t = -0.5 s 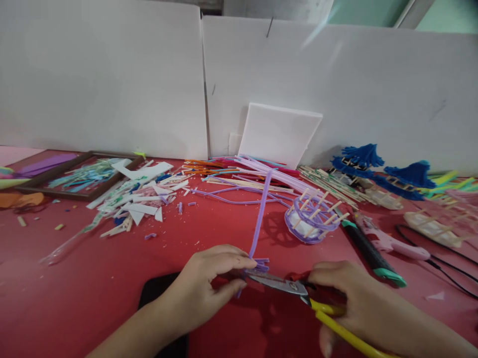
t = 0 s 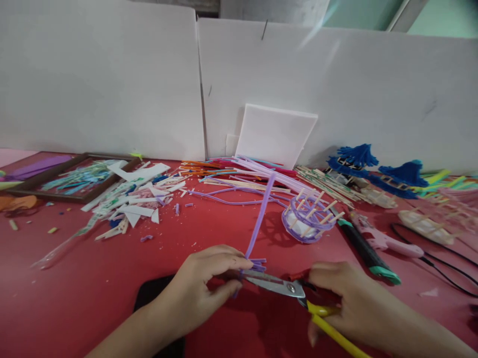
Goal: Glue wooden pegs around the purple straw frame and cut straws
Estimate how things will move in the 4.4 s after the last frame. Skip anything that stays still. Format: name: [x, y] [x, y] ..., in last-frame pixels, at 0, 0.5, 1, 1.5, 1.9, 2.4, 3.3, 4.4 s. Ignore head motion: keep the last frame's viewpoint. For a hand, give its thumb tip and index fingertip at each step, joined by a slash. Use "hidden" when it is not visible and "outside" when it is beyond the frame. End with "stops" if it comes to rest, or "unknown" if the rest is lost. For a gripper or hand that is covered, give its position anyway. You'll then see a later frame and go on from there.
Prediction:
scissors with yellow and red handles: [302, 294] [301, 247] [291, 252] stops
long purple straw: [259, 219] [223, 204] [224, 218] [226, 212] [226, 218] [203, 234] [210, 248] [218, 237]
short purple straw piece: [238, 286] [227, 264] [239, 271] [245, 265] [247, 258] [244, 259] [251, 278] [253, 285]
left hand: [234, 281]/[256, 269] [229, 257]/[228, 236] [240, 261]/[233, 236] [236, 267]/[239, 243] [240, 260]/[245, 255] [246, 265]/[242, 258] [254, 280]/[246, 254] [257, 288]/[244, 288]
right hand: [302, 334]/[313, 311] [303, 258]/[313, 264] [304, 257]/[305, 268] [256, 275]/[252, 274] [249, 270]/[247, 248] [246, 267]/[244, 261] [258, 291]/[247, 282] [253, 297]/[254, 302]

